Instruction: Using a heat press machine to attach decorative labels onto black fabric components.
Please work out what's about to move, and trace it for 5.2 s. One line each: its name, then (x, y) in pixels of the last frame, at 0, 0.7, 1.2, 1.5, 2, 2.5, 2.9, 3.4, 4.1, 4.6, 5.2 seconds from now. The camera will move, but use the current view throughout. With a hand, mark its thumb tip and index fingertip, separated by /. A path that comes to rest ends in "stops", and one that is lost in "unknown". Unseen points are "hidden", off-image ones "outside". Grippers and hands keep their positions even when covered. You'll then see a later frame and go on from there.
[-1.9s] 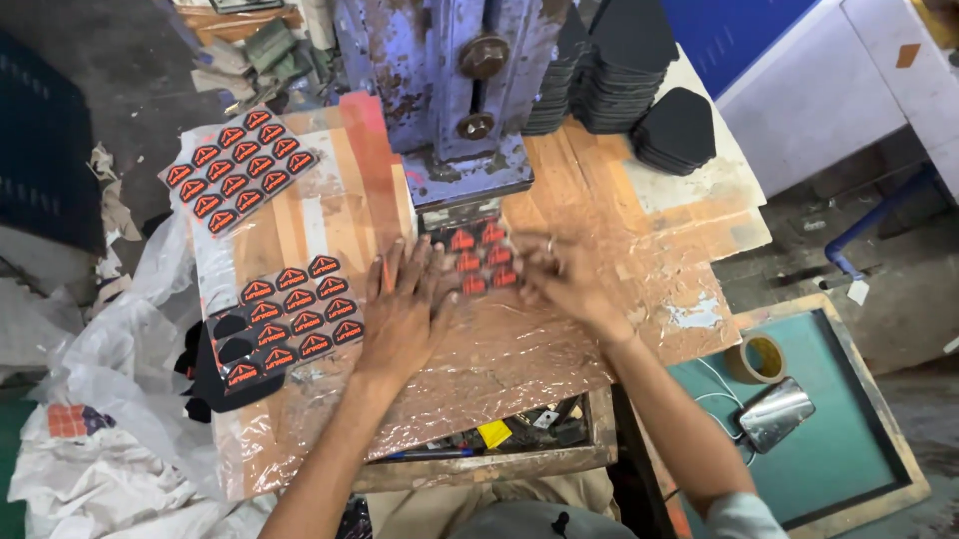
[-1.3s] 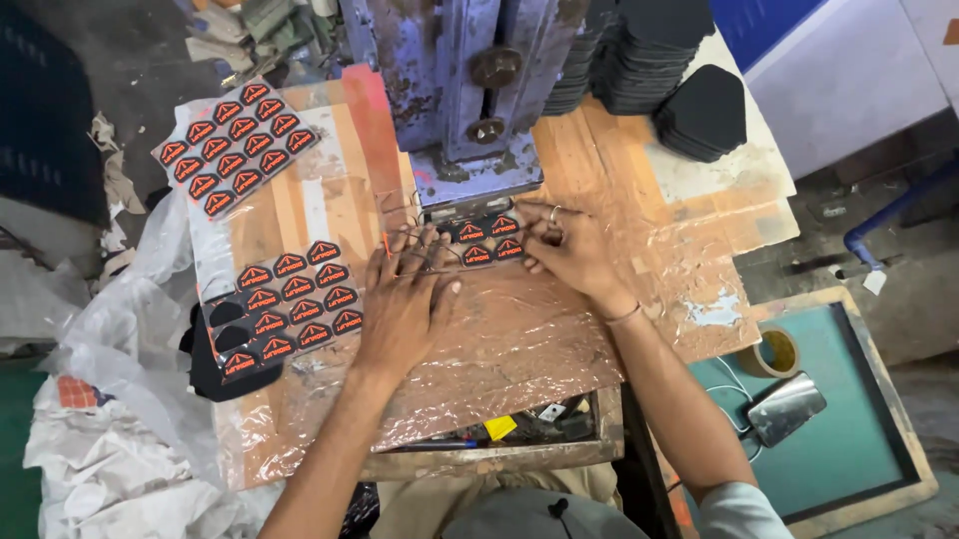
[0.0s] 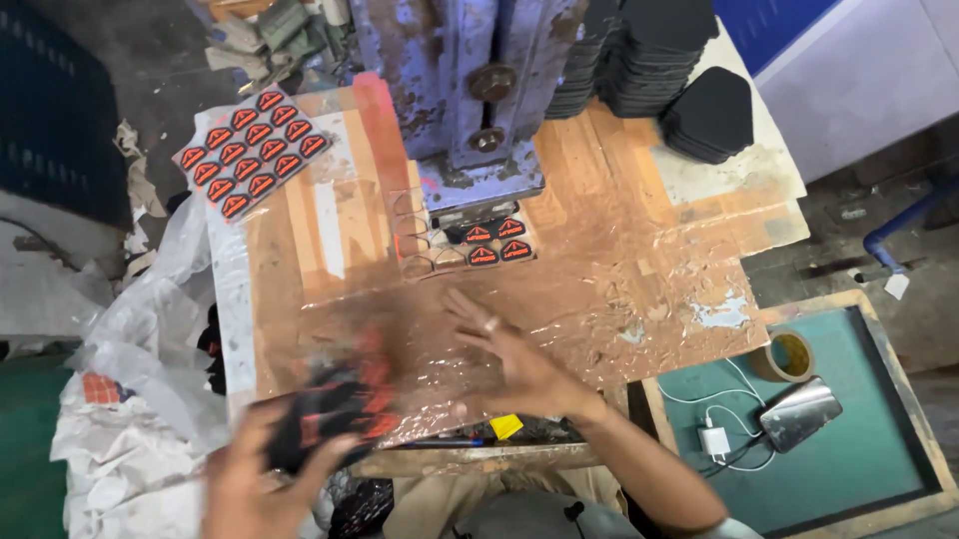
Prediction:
clear sheet of red-and-black labels, mostly used: (465, 235) (465, 235) (465, 235) (465, 235) (467, 227) (312, 337) (289, 343) stops
clear sheet of red-and-black labels, mostly full: (348, 397) (530, 490) (623, 254) (603, 247) (677, 267) stops
black fabric piece: (307, 427) (437, 322) (228, 330) hidden hidden hidden hidden hidden hidden hidden hidden
black fabric piece: (477, 232) (477, 232) (477, 232) (477, 232) (470, 216) (293, 300) (281, 302) stops
black fabric piece: (712, 109) (712, 109) (712, 109) (712, 109) (724, 97) (513, 288) (467, 220) stops
left hand: (338, 432)/(296, 399) (433, 275)/(439, 303) (294, 329)/(277, 303) (365, 247)/(299, 195) (466, 218)/(448, 174) (315, 335)/(256, 279) (462, 267)/(436, 213) (471, 276)/(451, 223) (469, 275)/(452, 226) (474, 276)/(451, 221) (476, 284)/(455, 228)
right hand: (464, 399)/(452, 306) (553, 454)/(535, 441) (665, 266)/(667, 257) (649, 253)/(652, 238) (716, 147)/(751, 103) (536, 378)/(542, 324) (490, 283)/(493, 217) (493, 258)/(501, 220) (494, 258)/(500, 217) (498, 258)/(502, 225) (609, 257)/(654, 218)

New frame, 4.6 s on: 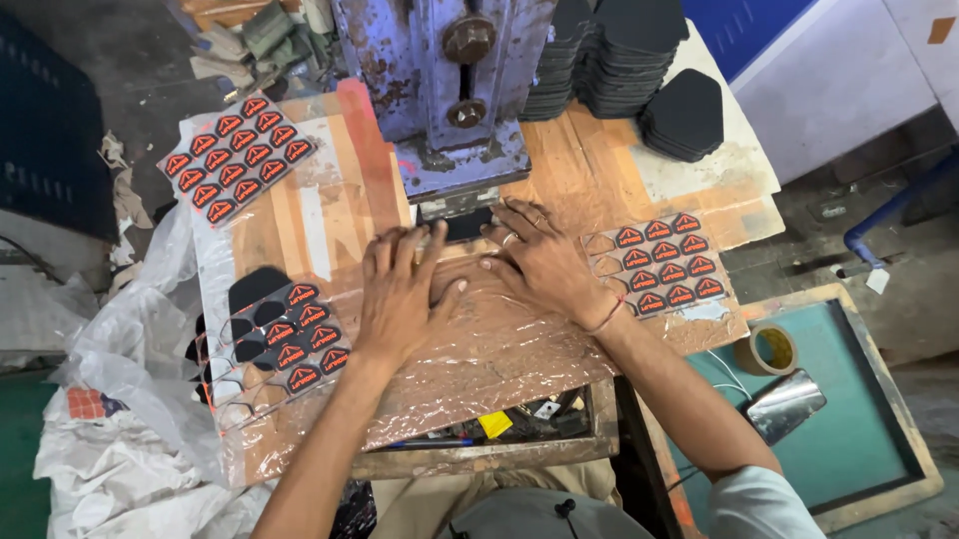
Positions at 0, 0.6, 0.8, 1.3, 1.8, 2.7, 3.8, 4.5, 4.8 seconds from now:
clear sheet of red-and-black labels, mostly used: (276, 353) (276, 353) (276, 353) (276, 353) (276, 353) (276, 353) (444, 385) (579, 271) (630, 280)
clear sheet of red-and-black labels, mostly full: (656, 268) (656, 268) (722, 295) (474, 278) (483, 247) (484, 236) (486, 242) stops
black fabric piece: (268, 311) (268, 311) (268, 311) (268, 311) (268, 311) (268, 311) (430, 319) hidden hidden
left hand: (462, 283)/(439, 229) (464, 292)/(443, 237) (465, 295)/(443, 239) (453, 301)/(440, 249) (439, 284)/(436, 239) (434, 285)/(420, 240) (435, 289)/(433, 301) (255, 311)/(218, 276) (446, 223)/(397, 167)
right hand: (486, 265)/(489, 233) (594, 263)/(637, 225) (729, 300)/(749, 299) (521, 265)/(523, 251) (533, 246)/(534, 220) (540, 248)/(547, 197) (500, 400)/(500, 385) (633, 259)/(644, 233) (678, 251)/(689, 227)

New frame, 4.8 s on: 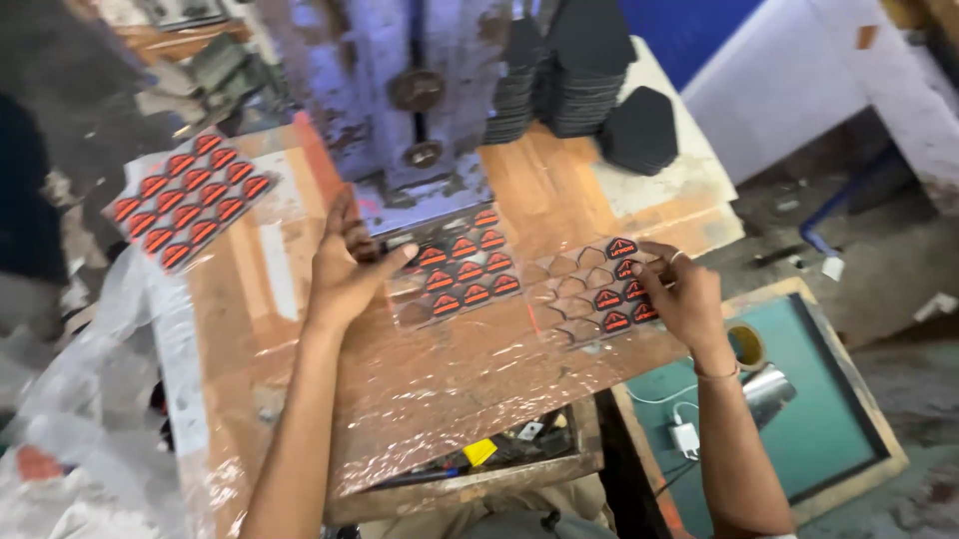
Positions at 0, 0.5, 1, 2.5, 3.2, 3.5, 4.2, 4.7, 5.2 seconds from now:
clear sheet of red-and-black labels, mostly used: (593, 293) (596, 287) (596, 287) (407, 316) (408, 242) stops
clear sheet of red-and-black labels, mostly full: (453, 271) (381, 358) (268, 400) (247, 396) (247, 396) (247, 396) (258, 395) (419, 369) (438, 424)
black fabric piece: (432, 249) (326, 312) (219, 345) (204, 350) (204, 350) (204, 350) (201, 348) (366, 335) (393, 330)
black fabric piece: (641, 127) (630, 124) (428, 294) (415, 255) stops
left hand: (408, 254)/(354, 201) (342, 339)/(326, 314) (288, 335)/(202, 302) (413, 322)/(401, 265) (417, 312)/(395, 262) (420, 313)/(396, 264) (229, 356)/(170, 343) (384, 335)/(384, 326) (394, 312)/(385, 315)
right hand: (636, 262)/(644, 237) (635, 161)/(645, 143) (458, 393)/(460, 321) (497, 324)/(487, 307) (472, 244)/(467, 221) (471, 244)/(467, 227) (521, 306)/(515, 280) (441, 335)/(445, 322) (472, 451)/(457, 438)

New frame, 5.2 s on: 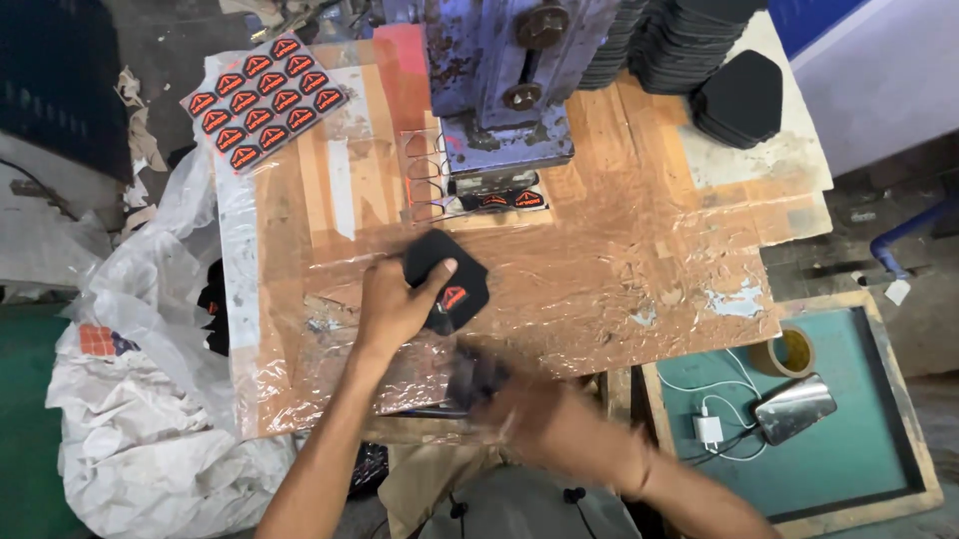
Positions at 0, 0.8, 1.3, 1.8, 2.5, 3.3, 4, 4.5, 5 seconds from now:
clear sheet of red-and-black labels, mostly used: (474, 186) (474, 186) (487, 190) (299, 267) (280, 283) stops
clear sheet of red-and-black labels, mostly full: (479, 382) (612, 262) (696, 270) (696, 270) (696, 270) (692, 292) (507, 206) stops
black fabric piece: (489, 196) (489, 196) (493, 193) (300, 255) (282, 269) stops
black fabric piece: (742, 96) (742, 96) (742, 96) (549, 260) (488, 204) stops
left hand: (449, 263)/(437, 264) (249, 301)/(177, 282) (469, 216)/(484, 195) (318, 325)/(311, 297) (474, 258)/(457, 207) (479, 265)/(468, 214) (467, 257)/(460, 210) (468, 259)/(462, 213) (453, 258)/(445, 211)
right hand: (511, 415)/(498, 399) (666, 246)/(684, 220) (742, 168)/(787, 126) (607, 312)/(611, 283) (513, 259)/(516, 204) (758, 288)/(762, 285) (560, 205)/(559, 165) (557, 207)/(562, 164) (565, 215)/(566, 187)

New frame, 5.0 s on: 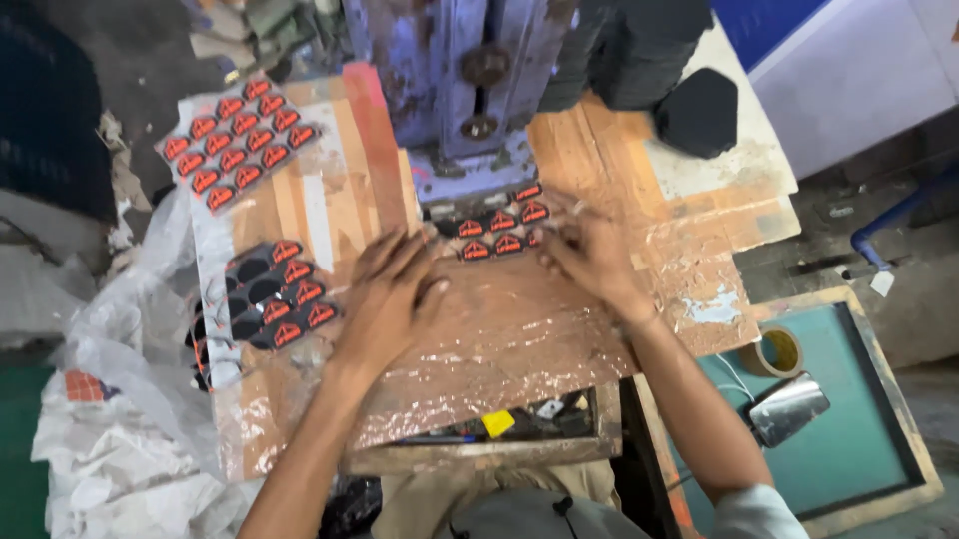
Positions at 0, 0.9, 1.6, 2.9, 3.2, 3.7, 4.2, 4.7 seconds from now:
clear sheet of red-and-black labels, mostly used: (262, 311) (427, 340) (596, 247) (634, 263) (634, 263) (634, 263) (634, 263) (660, 260)
clear sheet of red-and-black labels, mostly full: (487, 225) (486, 224) (486, 224) (354, 301) (316, 334) (285, 330) stops
black fabric piece: (265, 296) (428, 306) (334, 297) hidden hidden hidden hidden hidden
black fabric piece: (470, 225) (470, 225) (470, 225) (312, 277) (276, 306) (258, 296) stops
black fabric piece: (700, 109) (700, 109) (700, 109) (690, 109) (484, 294) (461, 218) stops
left hand: (435, 281)/(426, 237) (416, 282)/(409, 268) (378, 345)/(385, 310) (334, 322)/(321, 302) (291, 348)/(280, 333) (453, 262)/(430, 211) (458, 273)/(436, 223) (463, 274)/(449, 224)
right hand: (542, 235)/(543, 208) (470, 299)/(461, 285) (654, 278)/(655, 262) (713, 141)/(719, 130) (523, 374)/(517, 323) (482, 278)/(486, 216) (485, 266)/(494, 222) (688, 275)/(715, 277)

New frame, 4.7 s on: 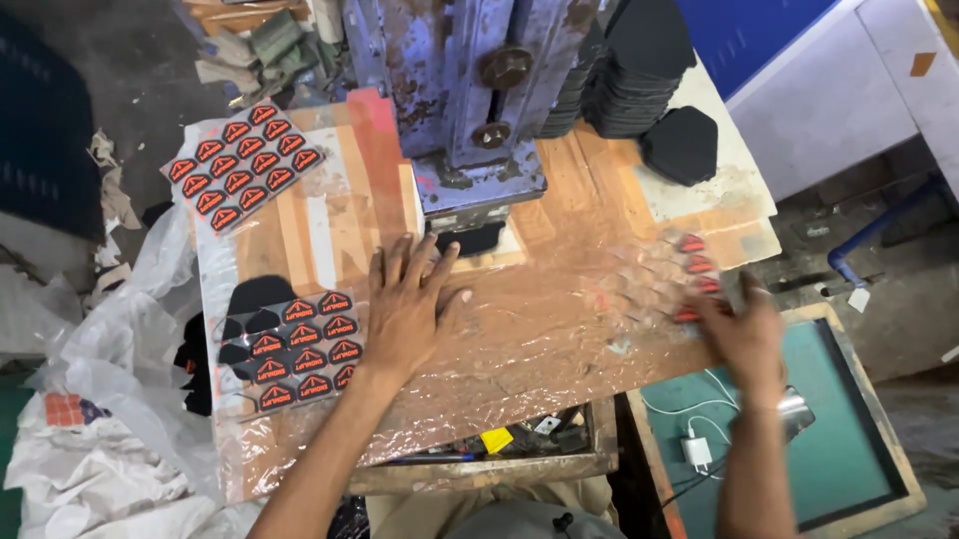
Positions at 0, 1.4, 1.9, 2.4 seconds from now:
clear sheet of red-and-black labels, mostly used: (659, 281) (444, 213) (445, 215) (446, 222)
right hand: (685, 296)/(711, 299) (512, 226)/(512, 224) stops

